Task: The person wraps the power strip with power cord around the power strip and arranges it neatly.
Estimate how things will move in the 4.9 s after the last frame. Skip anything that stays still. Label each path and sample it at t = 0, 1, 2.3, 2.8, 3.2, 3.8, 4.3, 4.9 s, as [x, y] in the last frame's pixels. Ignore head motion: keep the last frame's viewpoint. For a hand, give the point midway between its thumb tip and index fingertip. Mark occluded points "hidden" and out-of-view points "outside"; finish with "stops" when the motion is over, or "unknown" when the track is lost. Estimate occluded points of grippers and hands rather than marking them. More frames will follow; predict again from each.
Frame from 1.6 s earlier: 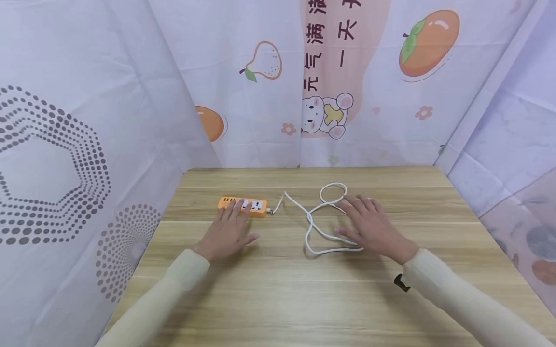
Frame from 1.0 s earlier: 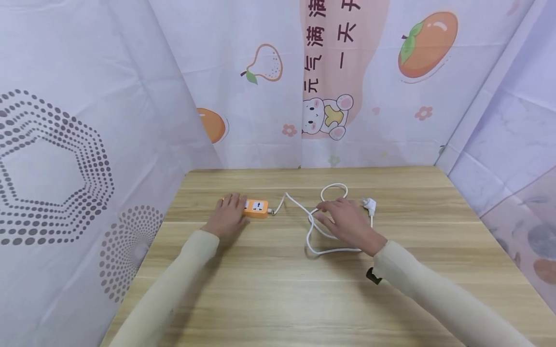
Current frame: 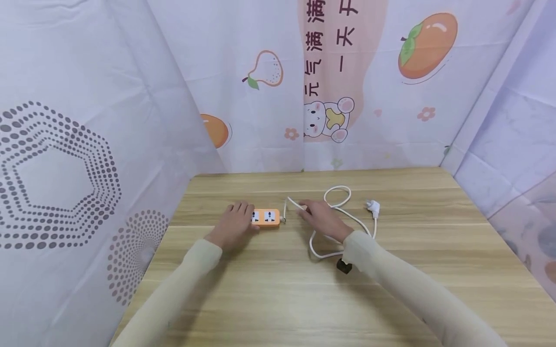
orange power strip with white cord: [258, 217] [269, 219] [273, 241] [282, 245] [280, 233] [273, 222] [276, 221] [276, 225]
left hand: [253, 219] [265, 222] [271, 247] [279, 252] [278, 241] [270, 228] [273, 227] [276, 227]
right hand: [296, 208] [289, 215] [303, 233] [304, 231] [301, 229] [301, 232] [305, 234] [305, 237]

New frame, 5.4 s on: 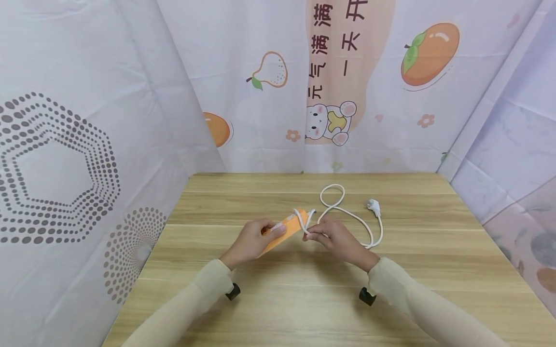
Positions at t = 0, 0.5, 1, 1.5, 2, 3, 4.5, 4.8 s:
orange power strip with white cord: [281, 232] [287, 239] [291, 251] [293, 257] [284, 247] [272, 225] [286, 238] [293, 250]
left hand: [281, 232] [287, 240] [292, 257] [289, 265] [281, 256] [267, 231] [286, 241] [292, 253]
right hand: [304, 240] [309, 245] [310, 247] [307, 243] [304, 237] [306, 241] [306, 251] [314, 248]

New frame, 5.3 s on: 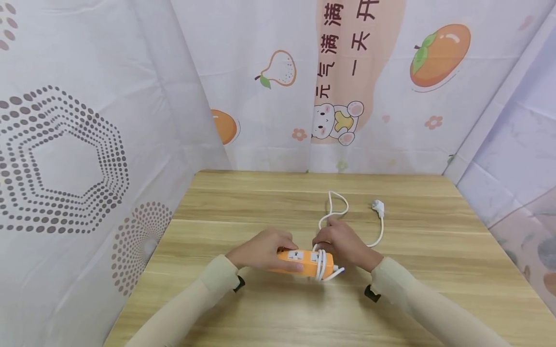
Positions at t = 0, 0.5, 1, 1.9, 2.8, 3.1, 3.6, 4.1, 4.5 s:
orange power strip with white cord: [301, 261] [303, 260] [301, 251] [292, 232] [287, 218] [286, 213] [285, 215] [295, 225] [297, 236]
left hand: [298, 269] [298, 270] [297, 259] [287, 240] [282, 227] [281, 223] [282, 222] [295, 229] [297, 242]
right hand: [313, 250] [313, 245] [314, 236] [313, 232] [315, 234] [313, 243] [317, 245] [316, 246] [321, 241]

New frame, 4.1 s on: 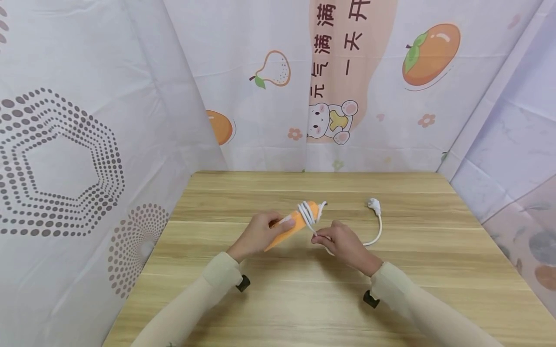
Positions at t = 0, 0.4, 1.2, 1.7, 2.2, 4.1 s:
orange power strip with white cord: [291, 224] [293, 235] [292, 248] [283, 237] [260, 220] [293, 232]
left hand: [290, 228] [293, 241] [287, 258] [277, 245] [251, 228] [292, 238]
right hand: [312, 245] [317, 239] [312, 236] [322, 225] [334, 214] [309, 230]

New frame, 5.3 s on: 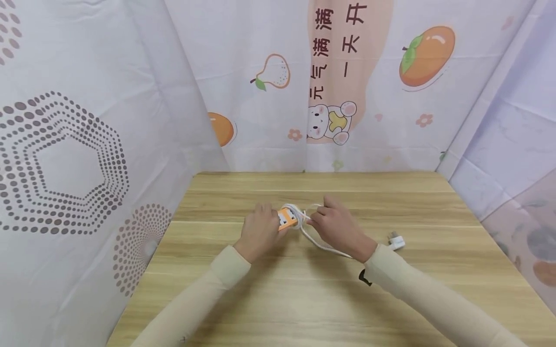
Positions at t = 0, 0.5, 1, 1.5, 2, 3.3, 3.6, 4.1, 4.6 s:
orange power strip with white cord: [284, 219] [282, 207] [282, 207] [284, 208] [287, 211] [298, 251] [294, 241] [296, 239] [293, 229]
left hand: [276, 226] [275, 216] [280, 216] [281, 216] [286, 214] [292, 260] [288, 250] [292, 247] [288, 235]
right hand: [311, 223] [306, 227] [311, 233] [311, 237] [314, 229] [317, 225] [316, 230] [309, 225] [308, 222]

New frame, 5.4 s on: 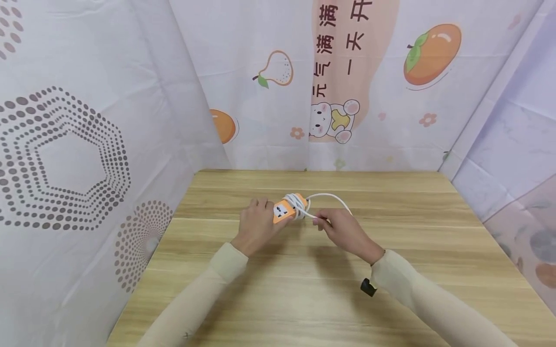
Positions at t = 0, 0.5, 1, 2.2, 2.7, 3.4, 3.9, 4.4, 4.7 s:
orange power strip with white cord: [284, 210] [281, 212] [282, 215] [280, 203] [294, 216] [303, 248] [304, 249] [296, 226] [290, 221]
left hand: [277, 218] [276, 220] [277, 223] [278, 214] [293, 222] [301, 256] [297, 258] [292, 234] [286, 227]
right hand: [313, 227] [319, 232] [318, 234] [311, 249] [305, 245] [310, 233] [311, 229] [305, 223] [306, 225]

